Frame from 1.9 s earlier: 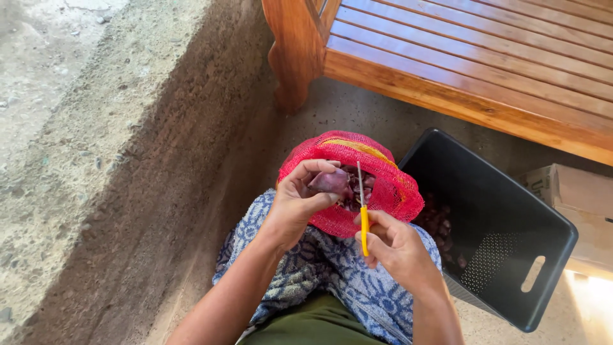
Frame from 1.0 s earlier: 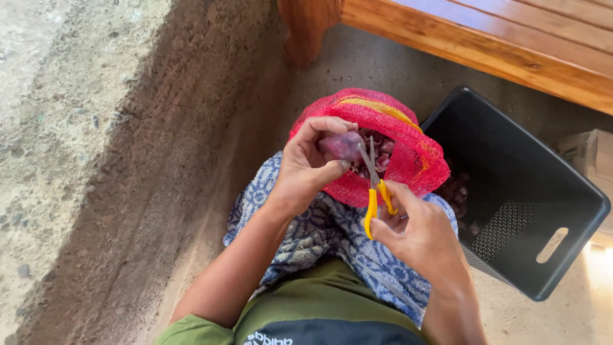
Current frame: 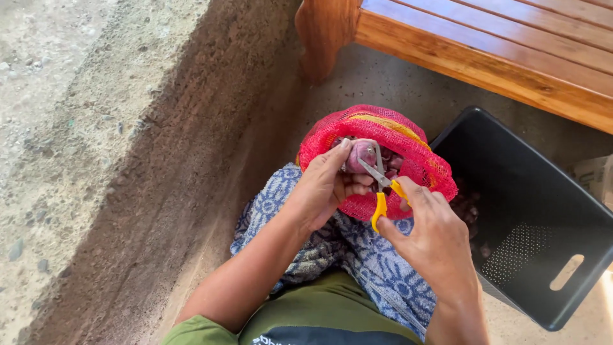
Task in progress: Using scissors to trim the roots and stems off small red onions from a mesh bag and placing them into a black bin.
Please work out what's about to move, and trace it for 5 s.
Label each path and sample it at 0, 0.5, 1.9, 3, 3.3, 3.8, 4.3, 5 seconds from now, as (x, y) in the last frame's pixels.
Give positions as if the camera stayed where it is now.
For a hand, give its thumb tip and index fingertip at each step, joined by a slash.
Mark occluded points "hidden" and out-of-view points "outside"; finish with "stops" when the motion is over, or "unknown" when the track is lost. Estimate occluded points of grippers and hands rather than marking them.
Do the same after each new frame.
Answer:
yellow-handled scissors: (384, 186) (389, 188) (401, 182) (406, 173) (403, 172) (404, 172) (390, 176) (389, 173)
red onion: (361, 156) (352, 163) (364, 137) (360, 140) (360, 138) (363, 143) (353, 143) (352, 153)
left hand: (343, 141)/(367, 149) (341, 139)/(366, 158) (346, 137)/(357, 127) (345, 138)/(364, 124) (346, 136)/(364, 126) (357, 157)/(364, 125) (361, 164)/(359, 121) (366, 175)/(361, 132)
right hand: (379, 221)/(401, 178) (392, 215)/(405, 180) (390, 216)/(417, 175) (394, 207)/(427, 168) (393, 205)/(424, 167) (388, 207)/(421, 167) (382, 211)/(410, 170) (382, 207)/(407, 163)

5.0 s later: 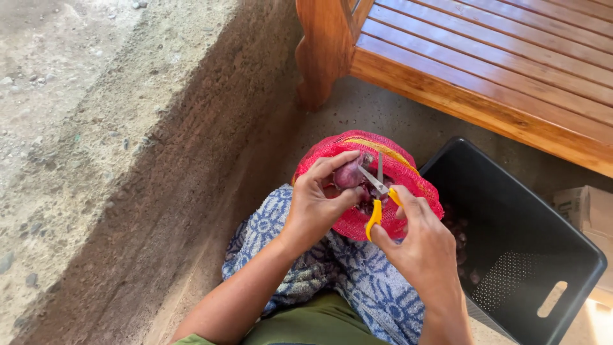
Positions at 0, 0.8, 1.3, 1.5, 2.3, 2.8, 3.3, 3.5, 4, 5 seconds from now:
yellow-handled scissors: (382, 194) (374, 198) (377, 204) (376, 200) (382, 200) (381, 190) (380, 190) (374, 191) (378, 196) (357, 205)
red onion: (349, 173) (347, 182) (351, 184) (349, 182) (333, 158) (334, 161) (343, 170) (349, 174) (328, 168) (334, 169)
left hand: (361, 194)/(357, 155) (342, 200)/(356, 166) (340, 202)/(359, 169) (340, 197)/(358, 166) (317, 153)/(342, 156) (309, 144)/(353, 165) (320, 149)/(355, 170) (330, 153)/(355, 181) (316, 150)/(343, 161) (313, 150)/(337, 158)
right hand: (376, 225)/(399, 184) (370, 228)/(368, 203) (370, 233)/(363, 213) (372, 230)/(365, 213) (372, 230)/(383, 199) (379, 220)/(399, 184) (380, 217)/(398, 179) (378, 217)/(395, 178) (372, 229)/(394, 190) (348, 237)/(364, 202)

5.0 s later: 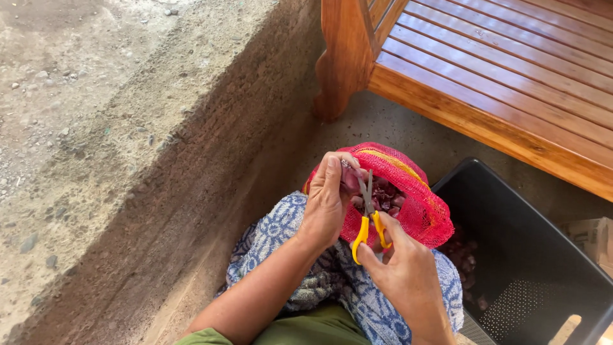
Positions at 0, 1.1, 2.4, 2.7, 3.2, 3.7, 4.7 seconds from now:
yellow-handled scissors: (369, 216) (379, 211) (383, 222) (384, 215) (393, 222) (386, 212) (393, 210)
red onion: (349, 178) (359, 176) (361, 164) (366, 173) (358, 171) (357, 182) (367, 174)
left hand: (330, 158)/(352, 168) (365, 176)/(367, 164) (373, 175)/(362, 146) (375, 189)/(368, 156) (370, 183)/(365, 154) (371, 187)/(363, 158) (363, 188)/(366, 161)
right hand: (357, 246)/(375, 213) (374, 237)/(376, 215) (371, 252)/(376, 220) (384, 243)/(381, 217) (387, 251)/(393, 217) (380, 249)/(399, 208) (391, 235)/(378, 220)

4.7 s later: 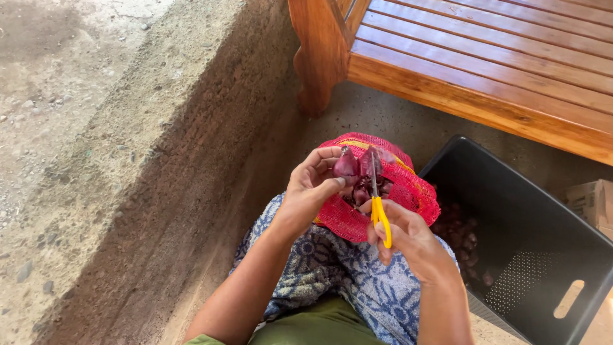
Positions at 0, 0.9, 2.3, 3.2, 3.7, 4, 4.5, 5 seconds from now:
yellow-handled scissors: (376, 199) (378, 210) (372, 198) (368, 201) (382, 195) (392, 191) (373, 197) (370, 205)
red onion: (346, 167) (335, 152) (352, 169) (350, 168) (352, 171) (356, 175) (352, 169) (351, 172)
left hand: (343, 181)/(344, 154) (340, 166)/(330, 142) (360, 184)/(345, 162) (352, 179)/(345, 153) (345, 175)/(347, 155) (345, 174)/(349, 162) (345, 171)/(352, 154) (343, 174)/(352, 155)
right hand: (376, 225)/(363, 211) (371, 238)/(368, 212) (363, 229)/(381, 197) (358, 237)/(385, 196) (372, 225)/(388, 194) (381, 218)/(396, 192) (365, 232)/(392, 191) (365, 235)/(380, 197)

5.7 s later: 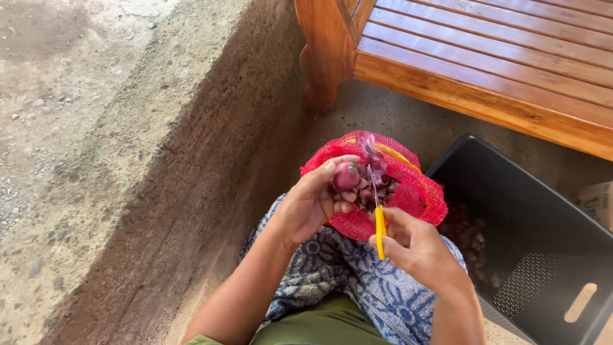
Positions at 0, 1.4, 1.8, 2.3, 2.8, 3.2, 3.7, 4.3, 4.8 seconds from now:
yellow-handled scissors: (378, 210) (398, 208) (520, 198) (505, 243) (548, 239) (419, 198) (420, 182) (422, 185) (417, 196)
red onion: (346, 176) (324, 161) (472, 204) (474, 256) hidden hidden hidden hidden hidden
red mesh bag of onions: (374, 186) (374, 186) (374, 186) (374, 186) (357, 178) (344, 188) (343, 178) stops
left hand: (330, 165)/(354, 158) (311, 144)/(341, 150) (472, 213)/(476, 193) (366, 186)/(367, 184) (366, 155)/(369, 149) (361, 233)/(375, 220) (374, 193)/(386, 180) (399, 199)/(408, 182) (375, 199)/(377, 196)
right hand: (379, 237)/(377, 214) (431, 232)/(379, 216) (527, 227)/(488, 198) (509, 235)/(491, 237) (541, 236)/(528, 228) (409, 233)/(403, 196) (397, 202)/(405, 181) (395, 205)/(410, 183) (387, 219)/(402, 193)

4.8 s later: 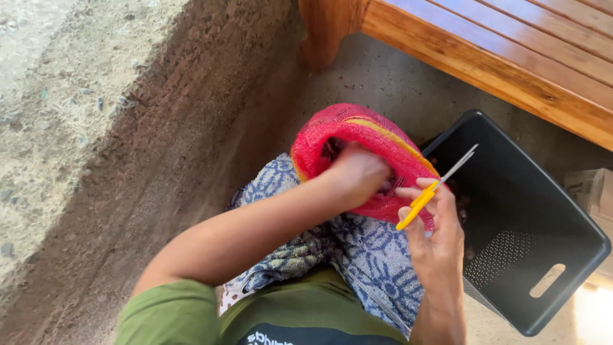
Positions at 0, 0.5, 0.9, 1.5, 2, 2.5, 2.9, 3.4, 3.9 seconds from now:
yellow-handled scissors: (436, 186) (426, 179) (427, 172) (389, 163) (381, 169) (400, 163) (396, 166) (418, 141) (423, 165)
red mesh bag of onions: (362, 158) (357, 159) (357, 166) (364, 163) (358, 167) (365, 167) (364, 170) (366, 164) (351, 151)
left hand: (372, 177)/(373, 174) (336, 178)/(339, 169) (361, 233)/(362, 223) (348, 195)/(358, 170) (325, 216)/(323, 209) (341, 204)/(342, 186) (345, 224)/(346, 210) (351, 192)/(350, 191) (375, 161)/(374, 161)
right hand: (399, 209)/(417, 180) (393, 202)/(416, 176) (397, 197)/(414, 170) (375, 190)/(381, 168) (370, 198)/(386, 169) (384, 188)/(400, 163) (385, 191)/(398, 165) (393, 167)/(405, 145) (401, 189)/(410, 167)

